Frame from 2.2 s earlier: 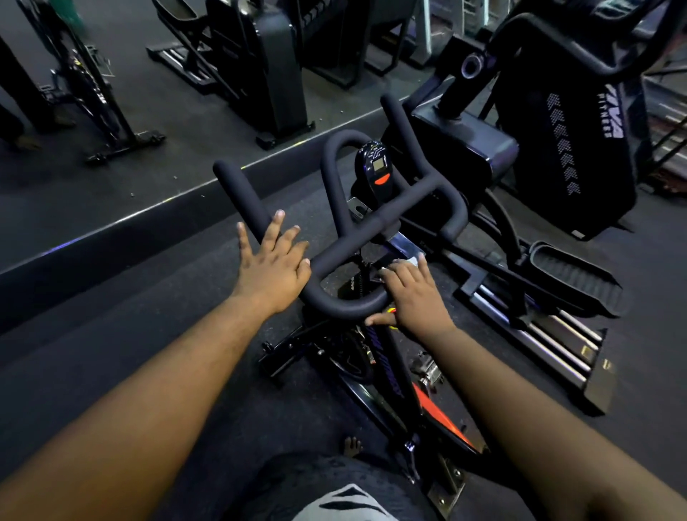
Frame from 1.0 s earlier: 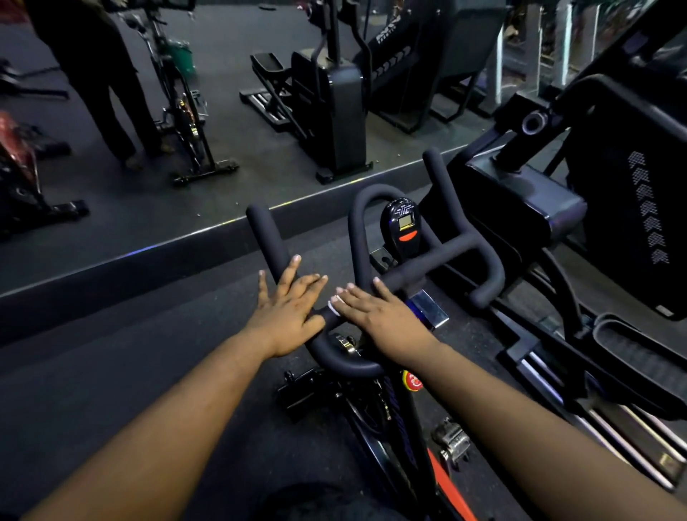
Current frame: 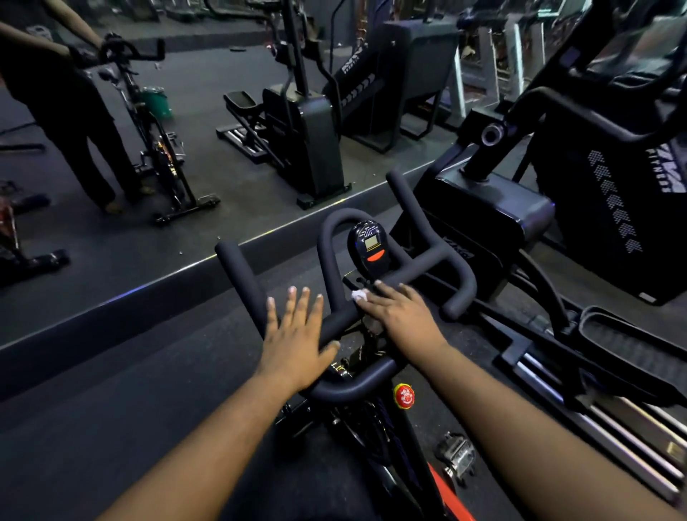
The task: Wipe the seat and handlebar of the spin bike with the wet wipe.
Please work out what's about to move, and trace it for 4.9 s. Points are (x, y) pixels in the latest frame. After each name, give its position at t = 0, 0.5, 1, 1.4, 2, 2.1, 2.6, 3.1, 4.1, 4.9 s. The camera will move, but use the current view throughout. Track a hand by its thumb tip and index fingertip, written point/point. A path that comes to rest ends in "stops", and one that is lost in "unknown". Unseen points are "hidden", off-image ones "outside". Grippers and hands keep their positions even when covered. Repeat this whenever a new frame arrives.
white wet wipe: (360, 295) (368, 292) (387, 275) (347, 292) (334, 313) (332, 312) (322, 287) (332, 288) (333, 217) (326, 256)
left hand: (338, 336)/(316, 288) (360, 323)/(317, 279) (359, 322)/(316, 280) (359, 325)/(317, 280) (341, 333)/(313, 293) (340, 335)/(316, 298) (334, 298)/(333, 297) (320, 285)/(327, 290) (333, 302)/(309, 281) (351, 330)/(312, 287)
right hand: (380, 336)/(360, 302) (377, 318)/(366, 293) (394, 295)/(383, 281) (370, 313)/(351, 280) (350, 320)/(330, 297) (350, 315)/(329, 299) (339, 302)/(328, 286) (341, 281)/(343, 287) (327, 235)/(314, 220) (335, 291)/(319, 276)

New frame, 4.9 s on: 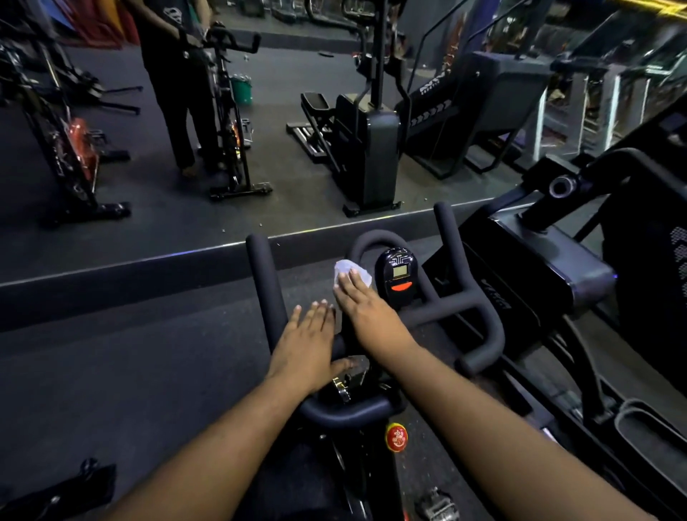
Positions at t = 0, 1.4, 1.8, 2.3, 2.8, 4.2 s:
white wet wipe: (351, 273) (428, 289) (431, 282) (451, 299) (481, 318) (494, 336)
left hand: (357, 355)/(330, 300) (394, 315)/(355, 251) (394, 329)/(356, 270) (395, 328)/(357, 271) (418, 366)/(417, 307) (460, 366)/(452, 302)
right hand: (351, 311)/(339, 291) (441, 310)/(412, 295) (443, 313)/(421, 278) (439, 328)/(434, 297) (487, 345)/(482, 310) (477, 358)/(484, 331)

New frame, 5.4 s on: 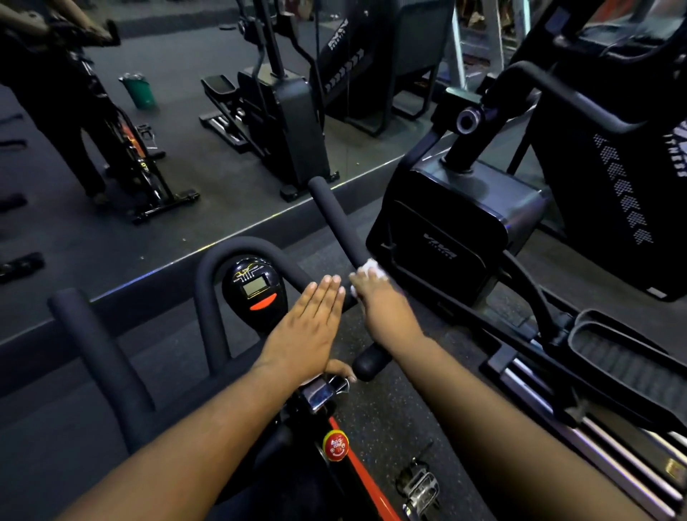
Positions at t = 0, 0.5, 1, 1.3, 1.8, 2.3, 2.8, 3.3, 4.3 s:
white wet wipe: (370, 270) (376, 269) (371, 249) (332, 201) (350, 216) (379, 260) (393, 281) (337, 375) outside
left hand: (359, 369)/(337, 280) (354, 350)/(345, 271) (367, 315)/(349, 260) (368, 317)/(350, 260) (370, 320)/(350, 260) (369, 322)/(350, 261) (365, 330)/(357, 274) (319, 407)/(317, 351) outside
right hand: (357, 290)/(352, 276) (377, 271)/(374, 252) (372, 249)/(371, 233) (333, 213)/(326, 192) (362, 237)/(350, 220) (387, 278)/(376, 268) (405, 291)/(395, 286) (348, 392)/(337, 381) outside

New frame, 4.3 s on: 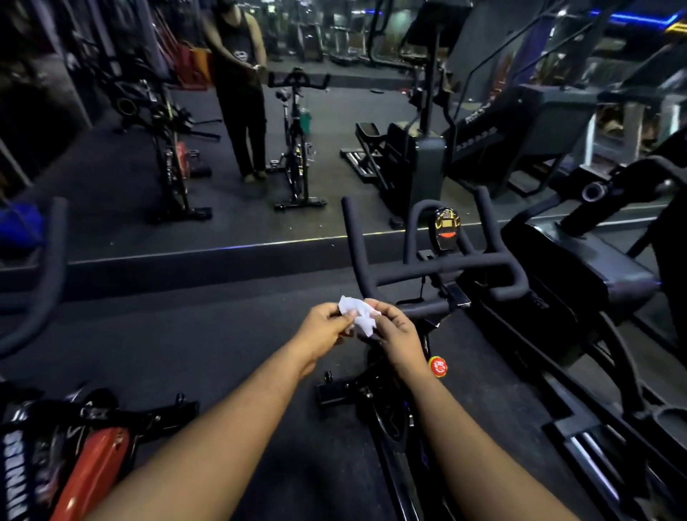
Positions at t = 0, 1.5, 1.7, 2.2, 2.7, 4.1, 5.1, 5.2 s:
white wet wipe: (360, 315) outside outside outside hidden hidden hidden hidden
left hand: (354, 312)/(359, 315) outside outside outside unknown
right hand: (372, 318)/(364, 309) outside outside outside unknown

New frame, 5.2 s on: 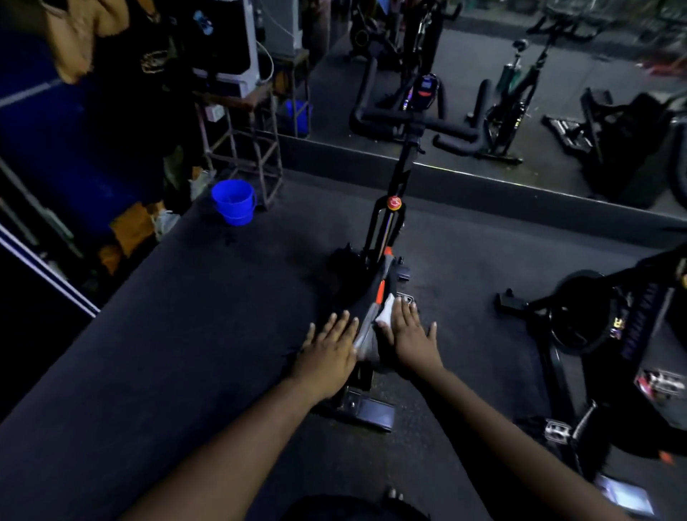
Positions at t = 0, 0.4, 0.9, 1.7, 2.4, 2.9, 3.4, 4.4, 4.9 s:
white wet wipe: (386, 312) (384, 308) (374, 269) (355, 329) (394, 317) (389, 295) (381, 273) (334, 336) (386, 345)
left hand: (353, 345)/(354, 315) (357, 342)/(356, 308) (357, 345)/(355, 308) (313, 373)/(326, 297) (372, 347)/(373, 297) (371, 347)/(374, 294) (373, 350)/(350, 281) (302, 360)/(339, 299) (332, 359)/(360, 314)
right hand: (380, 320)/(397, 298) (372, 315)/(397, 294) (364, 275)/(378, 252) (344, 340)/(357, 311) (381, 323)/(402, 309) (377, 304)/(400, 285) (369, 283)/(385, 260) (316, 351)/(339, 329) (362, 337)/(409, 341)

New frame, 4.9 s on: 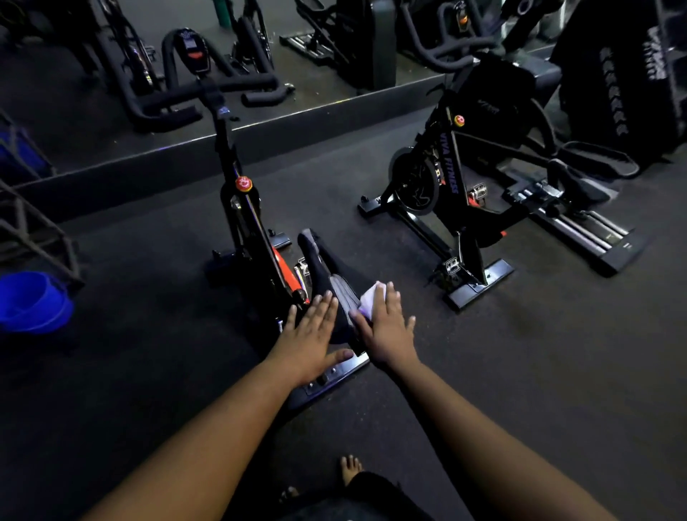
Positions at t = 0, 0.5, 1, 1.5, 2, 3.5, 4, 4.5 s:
white wet wipe: (371, 301) (376, 286) (346, 279) (315, 318) (325, 314) (285, 230) (210, 199) (130, 144)
left hand: (356, 348)/(333, 296) (347, 338)/(330, 296) (336, 350)/(318, 297) (296, 327)/(302, 285) (285, 302)/(309, 265) (296, 238)/(297, 244) (210, 191)/(211, 193) (127, 136)/(121, 133)
right hand: (353, 311)/(381, 284) (364, 281)/(366, 285) (321, 311)/(343, 267) (303, 346)/(313, 310) (307, 358)/(316, 310) (273, 254)/(295, 224) (193, 210)/(228, 177) (136, 135)/(136, 124)

